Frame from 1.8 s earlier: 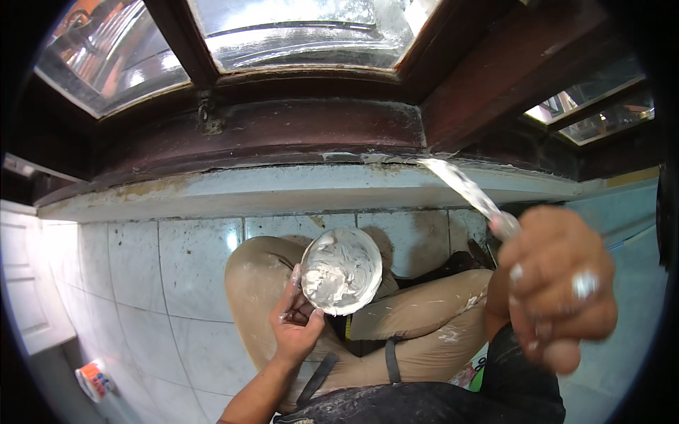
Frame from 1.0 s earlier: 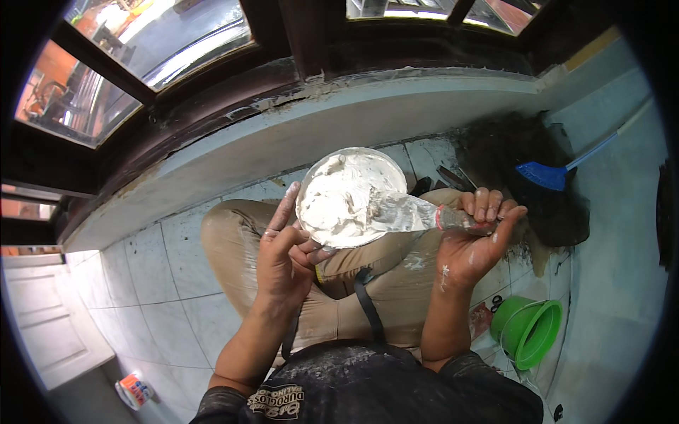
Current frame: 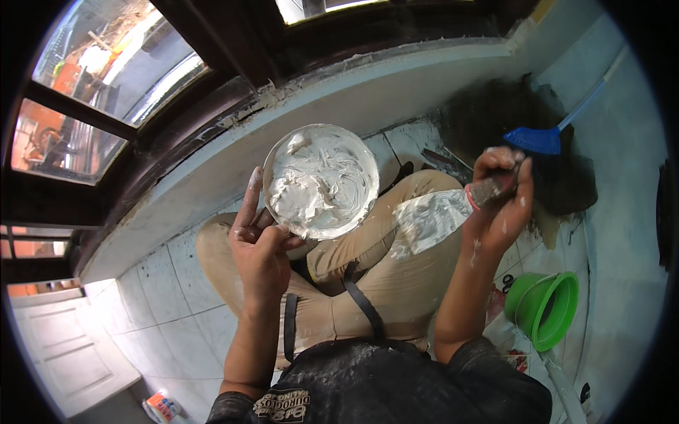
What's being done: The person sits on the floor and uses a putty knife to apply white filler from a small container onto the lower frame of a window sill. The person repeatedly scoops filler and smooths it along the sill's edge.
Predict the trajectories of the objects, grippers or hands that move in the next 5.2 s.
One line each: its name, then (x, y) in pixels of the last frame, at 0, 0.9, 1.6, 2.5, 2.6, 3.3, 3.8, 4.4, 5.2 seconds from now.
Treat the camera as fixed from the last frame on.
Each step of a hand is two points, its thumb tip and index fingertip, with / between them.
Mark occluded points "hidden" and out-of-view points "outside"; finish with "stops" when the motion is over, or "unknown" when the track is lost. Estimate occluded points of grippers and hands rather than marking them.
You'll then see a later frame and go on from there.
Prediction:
small round container of white filler: (320, 181) (357, 174) (334, 156) (331, 158) (331, 160) (332, 159) (334, 163) (318, 160) (309, 167)
putty knife with gray and red handle: (465, 201) (430, 196) (502, 257) (535, 330) (543, 329) (531, 337) (555, 240) (385, 206) (353, 188)
left hand: (279, 232)/(259, 174) (314, 204)/(304, 156) (297, 174)/(298, 145) (291, 175)/(295, 148) (292, 176)/(296, 149) (288, 176)/(290, 150) (293, 181)/(297, 156) (302, 197)/(281, 146) (302, 205)/(274, 157)
right hand: (532, 162)/(521, 160) (477, 136)/(465, 144) (510, 283)/(503, 277) (524, 331)/(531, 335) (535, 331)/(541, 335) (521, 347)/(525, 345) (550, 262)/(556, 250) (400, 219)/(396, 198) (368, 203)/(362, 180)

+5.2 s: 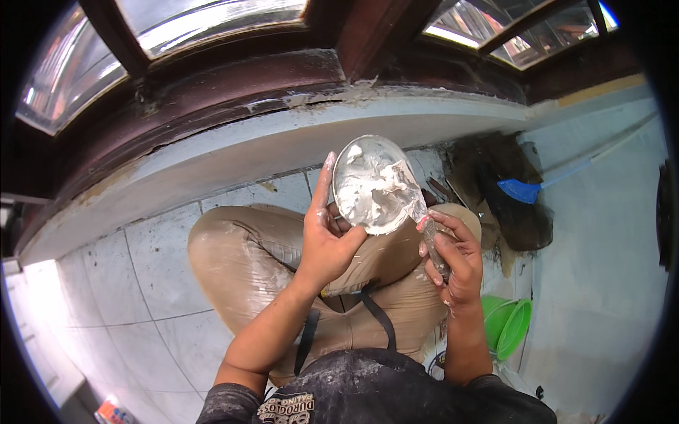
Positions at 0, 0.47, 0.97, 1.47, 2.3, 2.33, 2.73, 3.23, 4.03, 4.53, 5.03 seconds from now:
small round container of white filler: (373, 184) (338, 193) (341, 196) (341, 195) (339, 198) (340, 199) (339, 194) (331, 185) (340, 194) (331, 188) (332, 192)
putty knife with gray and red handle: (421, 218) (384, 134) (390, 121) (411, 117) (408, 111) (402, 112) (409, 111) (412, 179) (376, 209) (377, 129) (391, 110)
left hand: (359, 224)/(326, 159) (323, 231)/(291, 174) (328, 233)/(297, 176) (326, 232)/(298, 178) (325, 237)/(297, 183) (325, 237)/(297, 183) (325, 231)/(295, 179) (320, 230)/(277, 172) (333, 231)/(298, 180) (322, 228)/(289, 178) (326, 229)/(297, 177)
right hand: (439, 236)/(430, 212) (398, 159)/(397, 133) (417, 138)/(396, 121) (433, 133)/(414, 116) (431, 123)/(417, 105) (427, 124)/(412, 106) (432, 123)/(419, 103) (435, 195)/(422, 167) (397, 219)/(385, 197) (401, 162)/(393, 132) (424, 121)/(397, 107)

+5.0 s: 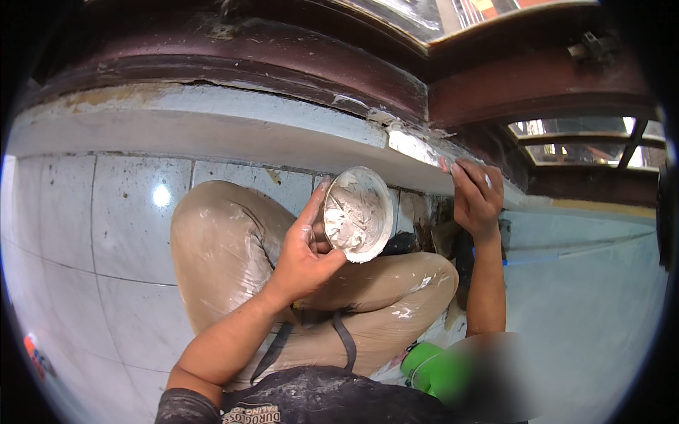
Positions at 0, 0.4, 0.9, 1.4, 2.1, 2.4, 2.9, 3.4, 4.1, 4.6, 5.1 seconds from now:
small round container of white filler: (358, 214) (358, 215) (357, 214) (355, 215) (355, 216) (355, 216) (356, 214) (356, 215) (345, 212) (337, 206) (335, 207)
putty knife with gray and red handle: (440, 162) (444, 159) (445, 161) (452, 165) (455, 181) (465, 180) (442, 159) (437, 164) (453, 213) (409, 186) (405, 190)
left hand: (341, 249)/(324, 184) (341, 250)/(327, 184) (341, 249)/(326, 182) (340, 250)/(324, 183) (340, 251)/(323, 185) (339, 250)/(323, 186) (339, 249)/(323, 185) (339, 249)/(322, 187) (325, 243)/(305, 188) (320, 232)/(296, 181) (316, 234)/(298, 181)
right hand: (460, 183)/(452, 165) (463, 177)/(456, 165) (463, 180)/(457, 167) (464, 184)/(467, 170) (465, 201)/(468, 187) (470, 202)/(477, 186) (455, 180)/(457, 162) (449, 189)/(454, 169) (442, 245)/(456, 223) (401, 226)/(414, 190) (390, 231)/(417, 198)

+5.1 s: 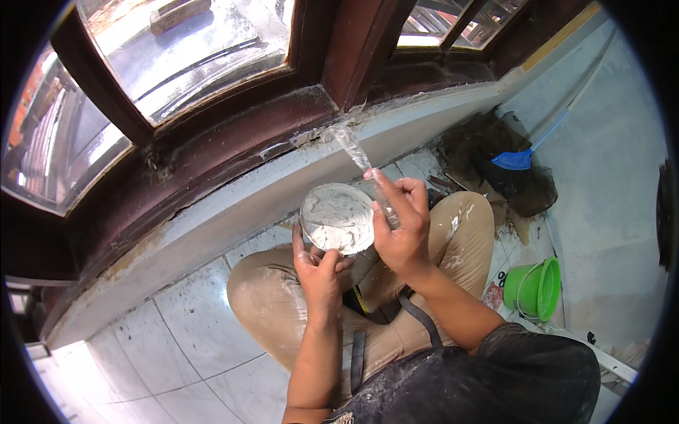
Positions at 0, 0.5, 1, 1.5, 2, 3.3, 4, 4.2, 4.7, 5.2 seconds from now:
small round container of white filler: (337, 219) (333, 218) (341, 217) (352, 219) (347, 220) (355, 217) (346, 220) (342, 219) (331, 215) (344, 217)
putty knife with gray and red handle: (367, 172) (376, 160) (346, 160) (312, 173) (301, 194) (320, 172) (273, 200) (261, 209) (350, 172) (329, 171)
left hand: (335, 249)/(300, 220) (333, 249)/(298, 222) (335, 237)/(302, 216) (327, 244)/(313, 219) (301, 247)/(309, 219) (328, 228)/(317, 209) (334, 252)/(306, 222) (335, 252)/(306, 219) (340, 242)/(307, 218) (337, 240)/(303, 220)
right hand: (382, 209)/(378, 171) (367, 198)/(386, 162) (320, 200)/(353, 163) (281, 217)/(321, 174) (289, 243)/(309, 197) (297, 217)/(325, 174) (256, 251)/(284, 198) (246, 263)/(271, 209) (339, 215)/(348, 179) (315, 217)/(328, 177)

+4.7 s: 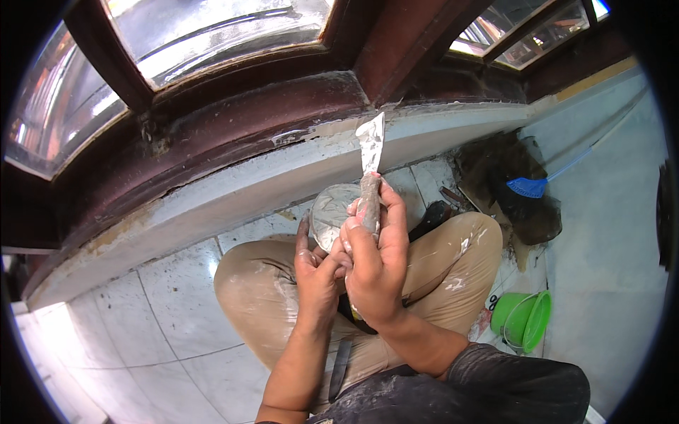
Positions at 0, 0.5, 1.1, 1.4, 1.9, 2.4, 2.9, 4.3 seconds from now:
small round container of white filler: (337, 215) (350, 219) (358, 222) (354, 221) (347, 222) (343, 221) (361, 220) (342, 217)
putty knife with gray and red handle: (370, 176) (347, 170) (311, 180) (273, 202) (388, 169) (376, 174) (321, 184) (369, 184)
right hand: (351, 223)/(366, 182) (323, 218)/(344, 176) (278, 233)/(321, 180) (251, 261)/(287, 200) (374, 222)/(391, 175) (359, 223)/(376, 180) (298, 237)/(326, 191) (364, 229)/(370, 184)

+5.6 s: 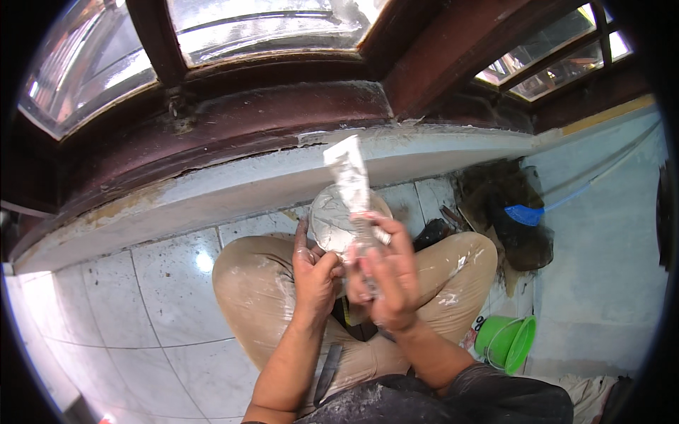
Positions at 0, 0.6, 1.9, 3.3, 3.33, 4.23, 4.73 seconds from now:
small round container of white filler: (342, 225) (365, 227) (364, 228) (360, 230) (361, 230) (396, 242) (413, 247)
putty knife with gray and red handle: (361, 213) (423, 284) (461, 127) (328, 135) (347, 133) (477, 284) (515, 261)
left hand: (332, 248)/(311, 215) (341, 259)/(318, 215) (340, 264)/(318, 217) (346, 264)/(325, 219) (346, 263)/(325, 219) (359, 271)/(340, 214) (386, 308)/(351, 216)
right hand: (370, 257)/(367, 216) (433, 303)/(427, 283) (442, 124)/(448, 130) (328, 104)/(335, 113) (351, 93)/(352, 106) (478, 319)/(478, 296) (529, 275)/(531, 254)

